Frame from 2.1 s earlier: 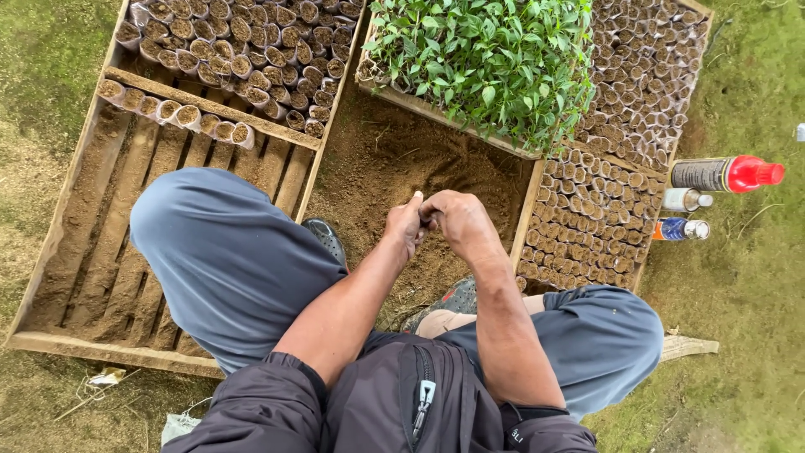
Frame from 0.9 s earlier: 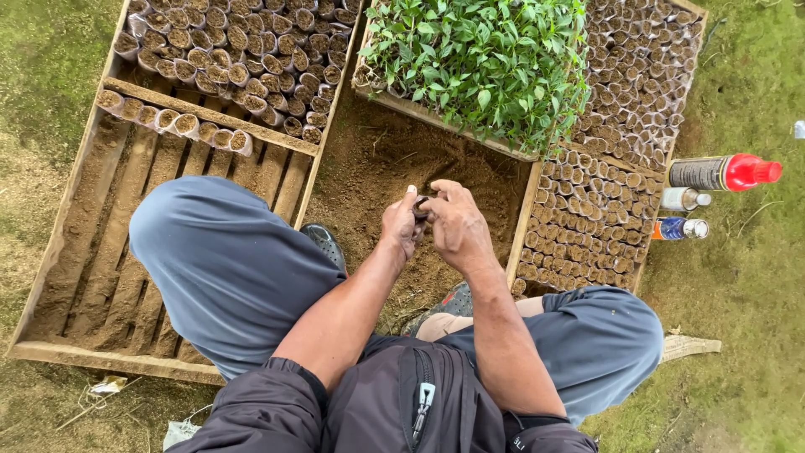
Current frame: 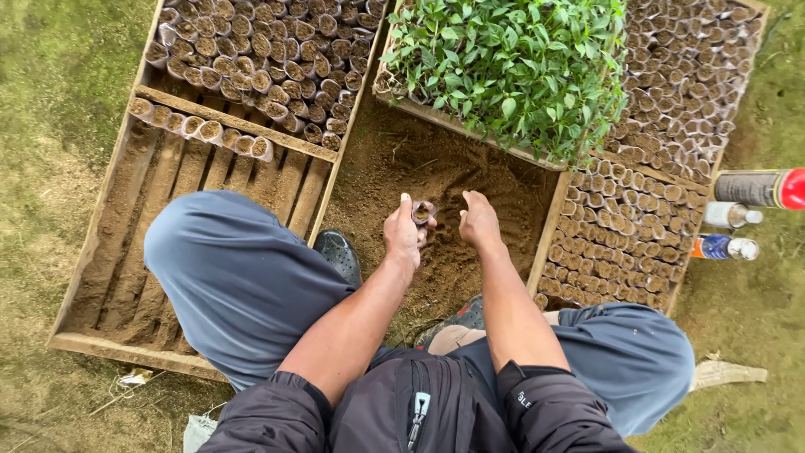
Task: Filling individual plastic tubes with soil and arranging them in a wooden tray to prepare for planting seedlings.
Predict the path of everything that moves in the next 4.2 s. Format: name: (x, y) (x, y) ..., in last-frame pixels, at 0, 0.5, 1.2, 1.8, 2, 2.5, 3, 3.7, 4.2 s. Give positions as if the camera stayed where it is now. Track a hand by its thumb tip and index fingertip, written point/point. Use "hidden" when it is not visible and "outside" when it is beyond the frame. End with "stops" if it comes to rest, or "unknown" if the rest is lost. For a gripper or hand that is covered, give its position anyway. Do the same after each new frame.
soil-filled clear plastic tube: (421, 215) (424, 214) (431, 213) (438, 216) (445, 221) (446, 226) (443, 225) (439, 217) (441, 212)
left hand: (402, 195)/(428, 206) (405, 193)/(430, 205) (413, 197)/(436, 208) (419, 200)/(440, 213) (428, 201)/(446, 217) (438, 202)/(449, 221) (436, 198)/(449, 213) (428, 193)/(445, 209) (428, 188)/(447, 197)
right hand: (465, 214)/(465, 194) (453, 213)/(449, 211) (474, 208)/(464, 207) (476, 213)/(473, 209) (471, 213)/(469, 202) (452, 227)/(440, 228) (459, 223)/(438, 227) (462, 221)/(443, 215) (448, 219)/(446, 217)

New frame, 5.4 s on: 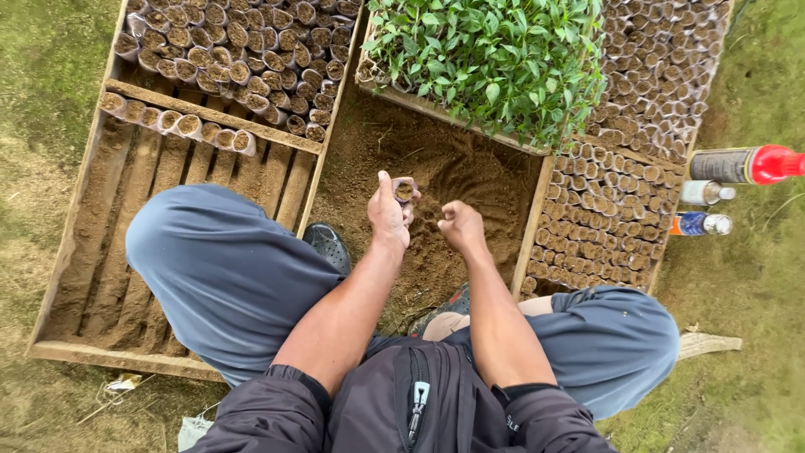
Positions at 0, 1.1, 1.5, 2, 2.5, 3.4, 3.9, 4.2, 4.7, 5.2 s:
soil-filled clear plastic tube: (404, 193) (420, 202) (427, 209) (430, 208) (428, 212) (413, 202) (417, 203) (422, 202) (425, 207) (429, 206)
left hand: (379, 171)/(407, 180) (400, 181)/(425, 196) (410, 188)/(428, 206) (411, 184)/(426, 203) (418, 185)/(427, 207) (394, 179)/(416, 194) (398, 180)/(420, 197) (405, 181)/(424, 200) (412, 182)/(425, 200) (414, 182)/(429, 199)
right hand: (438, 228)/(441, 215) (457, 192)/(449, 190) (451, 205)/(440, 203) (446, 205)/(439, 204) (434, 202)/(436, 204) (420, 227)/(421, 220) (440, 206)/(435, 208) (458, 202)/(450, 192) (441, 204)/(424, 202) (446, 199)/(444, 201)

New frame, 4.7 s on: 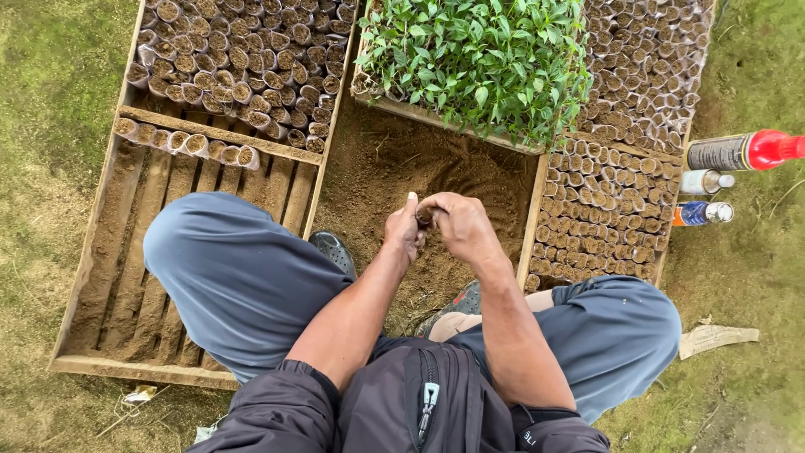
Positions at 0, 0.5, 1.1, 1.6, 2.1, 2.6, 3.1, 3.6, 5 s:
soil-filled clear plastic tube: (424, 216) (426, 215) (424, 215) (412, 207) (416, 211) (424, 212) (426, 213) (431, 219) (440, 211)
left hand: (410, 193)/(424, 210) (411, 193)/(427, 208) (410, 192)/(423, 208) (391, 187)/(414, 199) (396, 189)/(416, 203) (407, 194)/(424, 206) (412, 189)/(423, 204) (410, 187)/(423, 211) (430, 206)/(432, 208)
right hand: (435, 212)/(419, 211) (442, 207)/(439, 208) (444, 196)/(444, 199) (417, 245)/(428, 229) (432, 225)/(430, 221) (443, 203)/(428, 200) (444, 224)/(438, 197) (431, 233)/(421, 207) (438, 224)/(432, 196)

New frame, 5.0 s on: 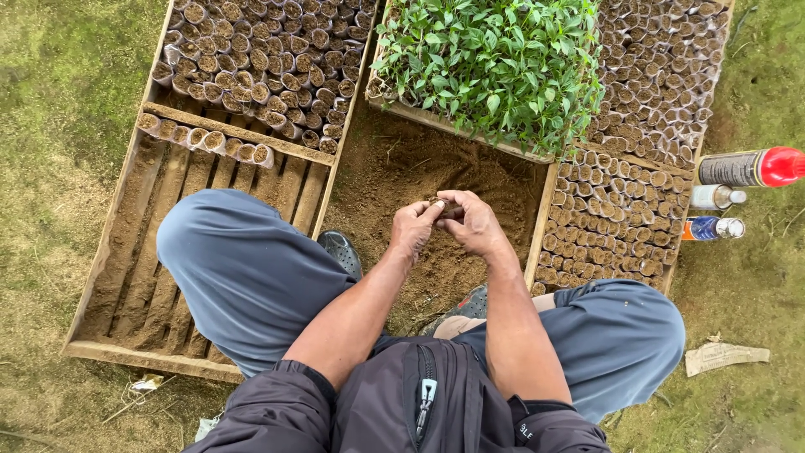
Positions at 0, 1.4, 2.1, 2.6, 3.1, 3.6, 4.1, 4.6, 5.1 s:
soil-filled clear plastic tube: (447, 211) (175, 59) (288, 156) (295, 149) (292, 145) (280, 156) stops
empty clear plastic tube: hidden hidden hidden hidden hidden (244, 149) (383, 121) (422, 207) (435, 205)
left hand: (437, 206)/(438, 209) (164, 47)/(184, 48) (284, 152)/(280, 164) (289, 155)/(288, 161) (284, 151)/(286, 158) (234, 117)/(232, 123) (364, 72)/(392, 80) (405, 185)/(410, 175) (428, 184)/(416, 191)
right hand: (444, 224)/(439, 197) (449, 209)/(446, 182) (464, 218)/(463, 198) (460, 218)/(457, 199) (459, 224)/(457, 205) (457, 224)/(455, 205) (467, 198)/(465, 179) (437, 211)/(433, 198) (439, 200)/(440, 206)

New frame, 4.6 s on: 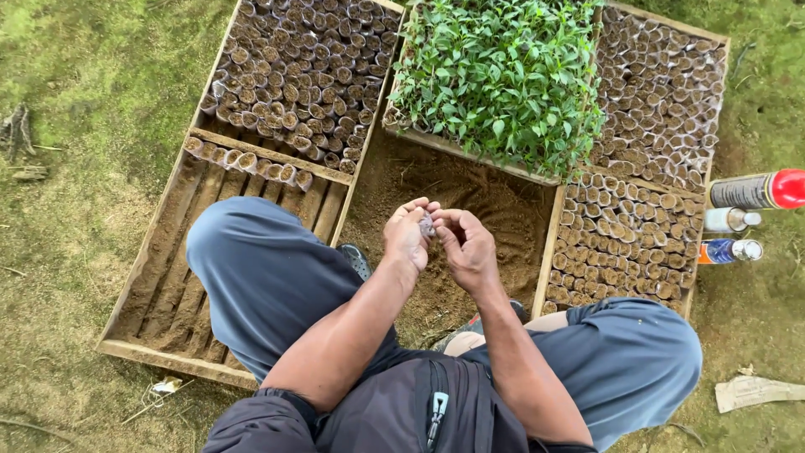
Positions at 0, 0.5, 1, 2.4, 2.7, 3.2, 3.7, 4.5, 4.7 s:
empty clear plastic tube: (426, 225) (439, 226) (437, 225) (446, 227) (441, 228) (435, 234) (437, 239) (435, 231) (433, 232)
left hand: (413, 208)/(417, 200) (432, 207)/(423, 214) (434, 231)/(434, 229) (443, 238)/(434, 222) (435, 230)/(425, 221) (433, 232)/(429, 228) (429, 233)/(431, 228) (426, 224)/(433, 221) (423, 227)/(430, 223)
right hand: (437, 225)/(433, 213) (442, 220)/(443, 227) (444, 223)/(442, 227) (457, 226)/(458, 221) (449, 234)/(452, 228) (444, 236)/(448, 223) (443, 243)/(436, 237) stops

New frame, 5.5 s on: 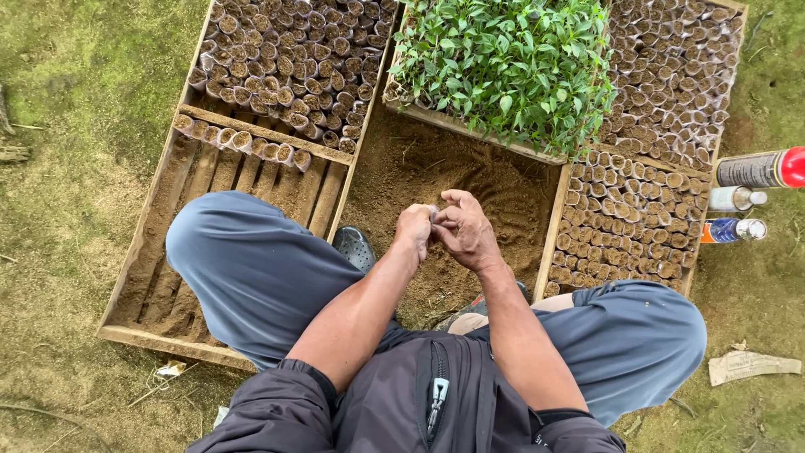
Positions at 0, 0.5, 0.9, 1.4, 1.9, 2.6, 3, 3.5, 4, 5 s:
empty clear plastic tube: (434, 218) (438, 210) (434, 208) (433, 208) (437, 206) (429, 214) (432, 216) (427, 214) (418, 208) (435, 218)
left hand: (431, 211)/(433, 208) (420, 197)/(439, 201) (430, 201)/(440, 199) (422, 201)/(437, 203) (427, 199)/(435, 199) (424, 205)/(430, 211) (420, 202)/(428, 206) (413, 200)/(425, 206) (398, 197)/(414, 200) (418, 206)/(436, 212)
right hand: (430, 227)/(435, 224) (439, 209)/(440, 221) (439, 218)/(433, 214) (432, 226)/(427, 217) (430, 213)/(434, 219) (427, 226)/(427, 221) (428, 222)/(426, 206) (428, 220)/(435, 204) (441, 237)/(443, 217) (467, 207)/(463, 198)

